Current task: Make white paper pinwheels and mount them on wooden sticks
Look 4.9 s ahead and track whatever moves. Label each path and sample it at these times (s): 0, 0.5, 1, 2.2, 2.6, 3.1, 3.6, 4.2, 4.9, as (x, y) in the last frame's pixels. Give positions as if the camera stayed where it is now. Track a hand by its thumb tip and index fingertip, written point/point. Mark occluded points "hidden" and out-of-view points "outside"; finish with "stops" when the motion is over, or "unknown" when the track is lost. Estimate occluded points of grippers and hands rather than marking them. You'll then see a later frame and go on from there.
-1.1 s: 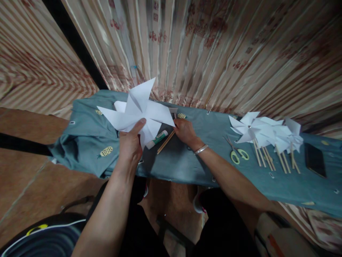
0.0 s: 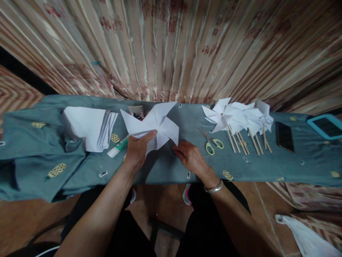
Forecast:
white paper pinwheel: (156, 128) (156, 125) (153, 129) (158, 134) (161, 134) (162, 135) (164, 135) (170, 140) (170, 142)
left hand: (159, 131)/(154, 128) (159, 128)/(155, 124) (156, 131)/(149, 127) (160, 135)/(156, 132) (162, 136)/(158, 134) (164, 137)/(160, 135) (165, 138)/(161, 135) (172, 143)/(169, 137) (171, 146)/(170, 142)

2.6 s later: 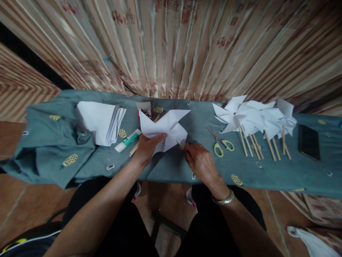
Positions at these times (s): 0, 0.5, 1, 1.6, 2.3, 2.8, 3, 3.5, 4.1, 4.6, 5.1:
white paper pinwheel: (167, 132) (168, 133) (170, 133) (177, 139) (176, 140) (176, 141) (176, 141) (177, 142) (175, 141) (179, 145) (181, 148)
left hand: (169, 134)/(164, 131) (170, 135)/(166, 132) (171, 136)/(168, 133) (179, 141)/(176, 135) (177, 144)/(176, 140) (178, 146)/(176, 140) (178, 146)/(176, 139) (180, 148)/(176, 141) (178, 146)/(175, 138) (182, 147)/(178, 139) (182, 150)/(179, 143)
right hand: (188, 151)/(183, 153) (186, 152)/(182, 154) (185, 154)/(181, 155) (183, 148)/(181, 147) (182, 147)/(181, 146) (182, 148)/(181, 147) (181, 148)/(181, 147) (183, 149)/(182, 148) (185, 148)/(186, 146) (188, 145)/(186, 142) (183, 152)/(185, 150)

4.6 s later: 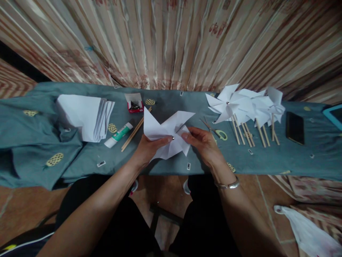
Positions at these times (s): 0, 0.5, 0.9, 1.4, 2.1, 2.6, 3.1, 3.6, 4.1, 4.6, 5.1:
white paper pinwheel: (172, 136) (174, 139) (174, 140) (172, 141) (175, 147) (172, 143) stops
metal thumbtack: (173, 138) (175, 140) (174, 142) (173, 142) (176, 149) (173, 144) stops
left hand: (174, 138)/(170, 130) (175, 141)/(172, 134) (173, 142)/(171, 136) (173, 144)/(169, 136) (175, 150)/(172, 145) (172, 145)/(169, 138) (173, 146)/(170, 137) stops
right hand: (181, 135)/(179, 133) (176, 143)/(178, 141) (175, 143)/(176, 141) (174, 145)/(175, 142) (177, 152)/(178, 148) (173, 148)/(175, 142) (174, 148)/(176, 144) (173, 148)/(175, 143) (172, 148)/(174, 142) (173, 146)/(174, 142) (176, 148)/(176, 145)

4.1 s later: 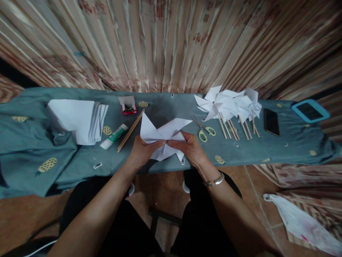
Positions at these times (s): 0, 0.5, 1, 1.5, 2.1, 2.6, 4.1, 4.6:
white paper pinwheel: (166, 141) (166, 139) (165, 140) (166, 141) (161, 147) (160, 148) (153, 150) (131, 145)
metal thumbtack: (166, 141) (166, 140) (167, 142) (167, 143) (162, 149) (161, 150) (156, 151) (133, 147)
left hand: (167, 142)/(163, 135) (167, 141)/(162, 134) (168, 143)/(163, 134) (167, 144)/(161, 134) (164, 150)/(159, 141) (164, 150)/(159, 143) (155, 153)/(152, 146) (132, 148)/(130, 141)
right hand: (167, 143)/(168, 139) (167, 141)/(168, 139) (170, 142)/(170, 141) (168, 146)/(170, 142) (163, 151)/(164, 147) (162, 152)/(163, 148) (172, 127)/(173, 128) (161, 126)/(163, 128)

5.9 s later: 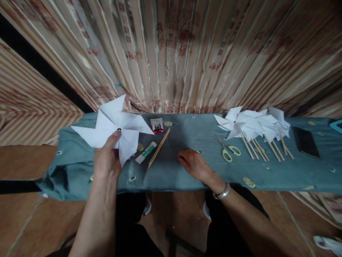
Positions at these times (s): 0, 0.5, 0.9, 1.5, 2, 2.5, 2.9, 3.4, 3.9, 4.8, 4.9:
white paper pinwheel: (118, 129) (88, 134) (80, 136) (95, 133) (105, 134) (110, 134) (142, 140) (173, 150) (185, 156) (192, 158) (197, 157)
metal thumbtack: (119, 130) (89, 134) (81, 136) (96, 134) (107, 135) (111, 134) (143, 140) (174, 151) (186, 158) (194, 160) (198, 159)
left hand: (123, 132)/(114, 125) (94, 137)/(84, 130) (85, 138)/(75, 131) (99, 135)/(90, 129) (108, 136)/(99, 128) (113, 136)/(103, 128) (143, 142)/(138, 135) (175, 152)/(170, 145) (185, 159)/(179, 150) (192, 166)/(191, 159) (187, 166)/(188, 156)
right hand: (180, 158)/(178, 161) (177, 159)/(176, 162) (173, 157)/(171, 159) (166, 136)/(162, 137) (166, 135)/(163, 135) (166, 136)/(165, 139) (171, 137)/(168, 139) (189, 144)/(185, 140) (187, 164)/(186, 159) (195, 161)/(195, 160) (199, 159)/(199, 160)

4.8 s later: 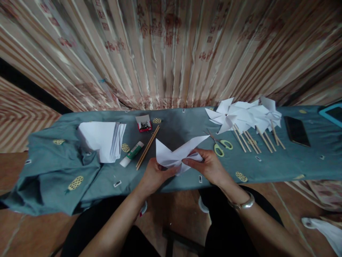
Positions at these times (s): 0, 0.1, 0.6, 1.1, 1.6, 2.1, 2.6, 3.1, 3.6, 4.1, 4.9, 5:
white paper pinwheel: (180, 158) (185, 156) (189, 164) (192, 169) (194, 166) (206, 172) (212, 177) (214, 177) (213, 178) (213, 178) (209, 174) (209, 175)
wooden stick: (149, 148) (149, 148) (151, 142) (150, 140) (166, 146) (186, 159) (191, 162) stops
left hand: (179, 167)/(178, 159) (174, 167)/(175, 156) (153, 146)/(159, 138) (154, 142)/(157, 135) (166, 146)/(168, 144) (187, 160)/(186, 161) (191, 164)/(192, 164) (191, 166)/(193, 166) stops
right hand: (183, 161)/(183, 160) (187, 159)/(188, 159) (195, 167)/(193, 166) (199, 171)/(196, 170) (201, 169)/(198, 168) (211, 172)/(204, 171) (221, 179)/(210, 167) (224, 181)/(212, 166) (220, 179)/(210, 165) (222, 180)/(211, 166) (222, 170)/(212, 165) (221, 170)/(213, 165)

